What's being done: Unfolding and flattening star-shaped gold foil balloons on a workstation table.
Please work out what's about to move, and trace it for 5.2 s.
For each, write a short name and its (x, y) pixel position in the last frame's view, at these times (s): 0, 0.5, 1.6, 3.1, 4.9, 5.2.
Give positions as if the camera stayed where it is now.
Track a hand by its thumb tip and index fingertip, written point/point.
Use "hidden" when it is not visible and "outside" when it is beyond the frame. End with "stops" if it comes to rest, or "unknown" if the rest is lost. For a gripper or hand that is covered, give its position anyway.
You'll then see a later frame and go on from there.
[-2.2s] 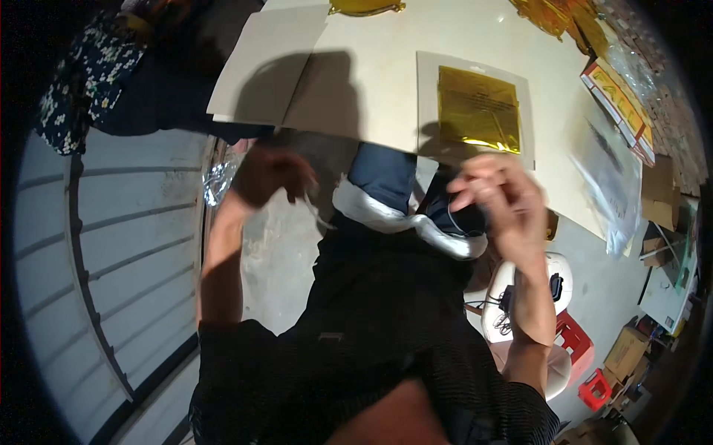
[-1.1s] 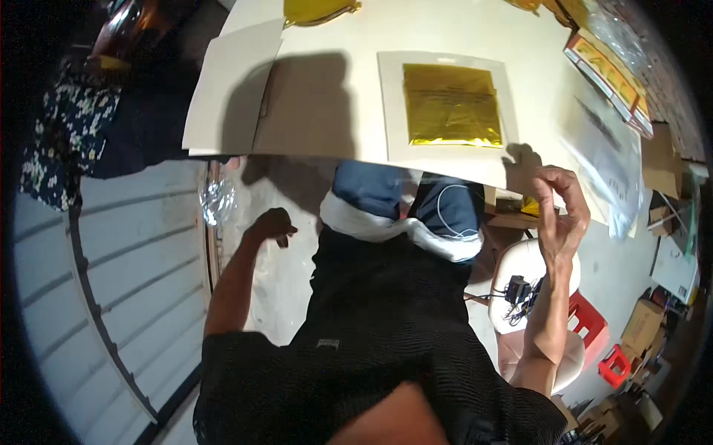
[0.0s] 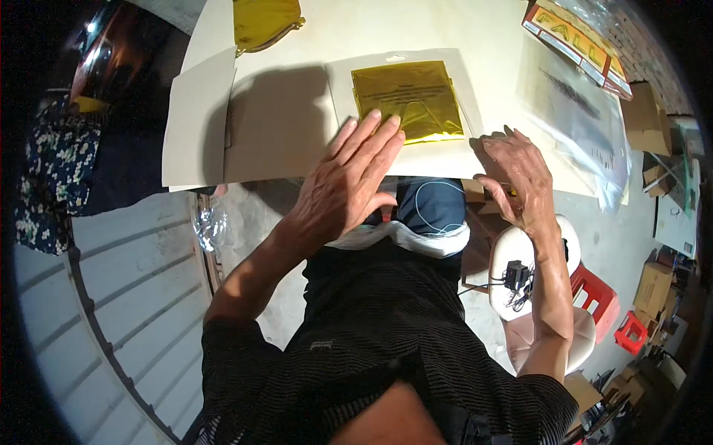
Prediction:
packaged gold foil balloon with card backing: (405, 102) (404, 107) (404, 106) (406, 102) (564, 270) (529, 205)
left hand: (388, 202)/(399, 134) (377, 178)/(390, 157) (376, 161)/(369, 159) (402, 222)/(399, 144) (406, 112)/(406, 104) (380, 113)/(386, 106)
right hand: (485, 174)/(489, 152) (475, 190)/(489, 148) (475, 150)/(493, 150) (472, 69)/(475, 77) (599, 282)/(594, 287) (550, 219)/(546, 220)

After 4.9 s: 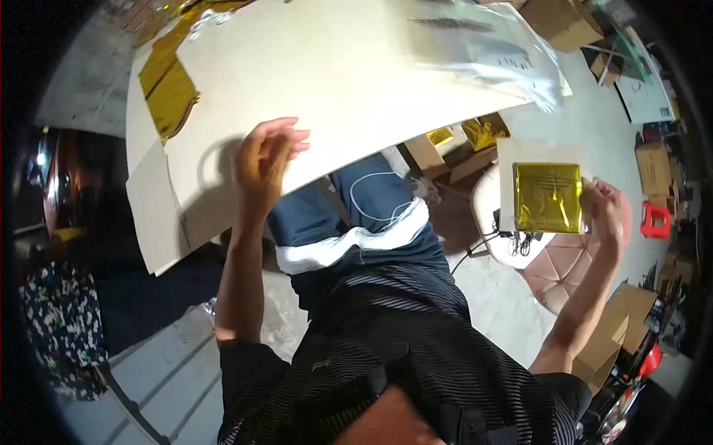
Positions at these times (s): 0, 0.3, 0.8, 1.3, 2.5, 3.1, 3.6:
packaged gold foil balloon with card backing: (544, 191) (488, 151) hidden hidden hidden hidden hidden
left hand: (295, 126)/(300, 119) (279, 138)/(284, 129) (273, 148)/(280, 140) (405, 172)/(430, 148) (298, 119)/(303, 109) (298, 122)/(305, 110) (267, 23)/(265, 16)
right hand: (585, 183)/(583, 191) (515, 153)/(512, 156) (469, 145)/(474, 143) (452, 160)/(447, 159) (311, 1)/outside outside outside

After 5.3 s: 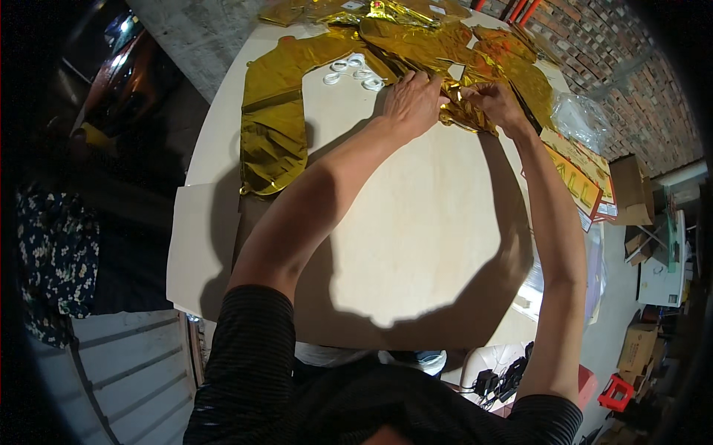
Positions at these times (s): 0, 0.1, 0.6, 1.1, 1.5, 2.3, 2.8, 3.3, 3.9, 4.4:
gold foil letter A balloon: (446, 67) (446, 67) (446, 65) (447, 69) (466, 71) (527, 45) (589, 27) (576, 97) (518, 125) (451, 200)
left hand: (444, 102)/(435, 84) (443, 101)/(435, 83) (436, 97)/(436, 88) (449, 101)/(430, 102) (450, 83)/(433, 74) (469, 89)/(444, 51) (604, 44)/outside (572, 93)/(507, 34) (352, 76)/(385, 60) (330, 181)/(360, 160)
right hand: (459, 88)/(471, 102) (458, 88)/(470, 100) (464, 93)/(467, 96) (483, 72)/(484, 76) (487, 50)/(488, 52) unknown

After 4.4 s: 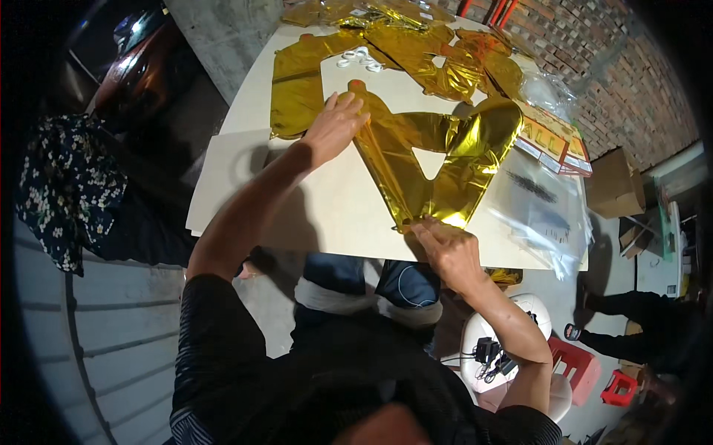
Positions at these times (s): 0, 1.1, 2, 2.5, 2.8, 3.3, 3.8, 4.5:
gold foil letter A balloon: (437, 150) (417, 163) stops
left hand: (342, 127)/(365, 114) (347, 194)/(344, 188) (297, 110)/(296, 106) (296, 110)/(294, 98) (300, 109)/(296, 98) (292, 102)/(290, 95) (298, 101)/(297, 103) (298, 108)/(296, 105)
right hand: (427, 242)/(418, 223) (331, 139)/(325, 113) (312, 109)/(323, 114) (313, 104)/(316, 99) (314, 131)/(308, 125) (315, 112)/(319, 113) (313, 111)/(316, 108) (313, 108)/(320, 104)

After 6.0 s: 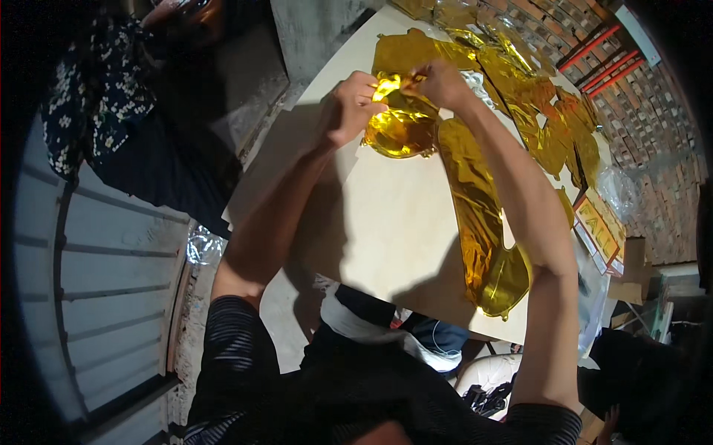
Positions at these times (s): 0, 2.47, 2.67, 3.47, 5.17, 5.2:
gold foil letter L balloon: (403, 89) (626, 153) (660, 186) (513, 215) (516, 205) (517, 206)
left hand: (384, 105)/(375, 89) (579, 111)/(566, 105) (580, 98)/(589, 101) (507, 134)/(505, 116) (506, 126)/(509, 116) (507, 127)/(509, 117)

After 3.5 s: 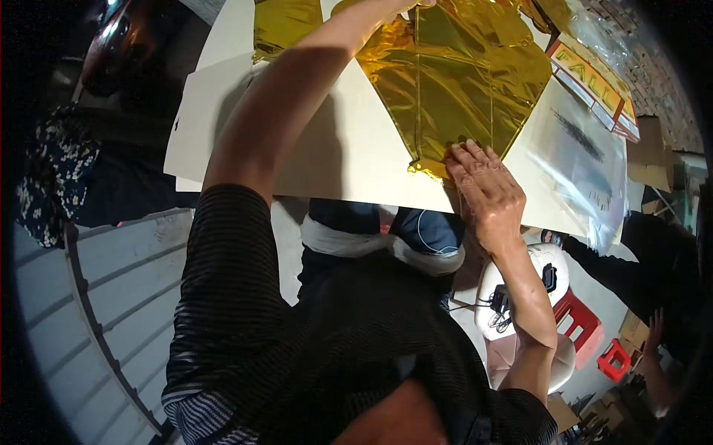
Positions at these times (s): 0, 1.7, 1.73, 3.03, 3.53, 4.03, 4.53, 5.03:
gold foil letter F balloon: hidden hidden hidden outside outside outside (545, 3) outside
left hand: (432, 1)/outside outside outside (455, 31)/(449, 25) (458, 28)/(453, 18) (479, 12)/(477, 4) (517, 14)/(515, 3) (540, 18)/(535, 4)
right hand: (460, 176)/(453, 160) (442, 183)/(449, 154) (442, 184)/(449, 155) (448, 188)/(457, 157) (546, 20)/(548, 20) (554, 17)/(558, 19) (559, 7)/(565, 16) unknown

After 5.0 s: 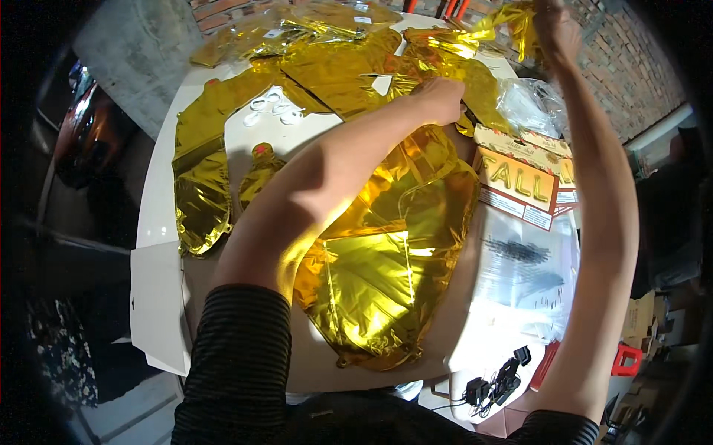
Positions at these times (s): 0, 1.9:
gold foil letter F balloon: (496, 33) (557, 133)
left hand: (460, 111)/(453, 93) outside
right hand: (542, 6)/(540, 5) (647, 280)/(654, 258)

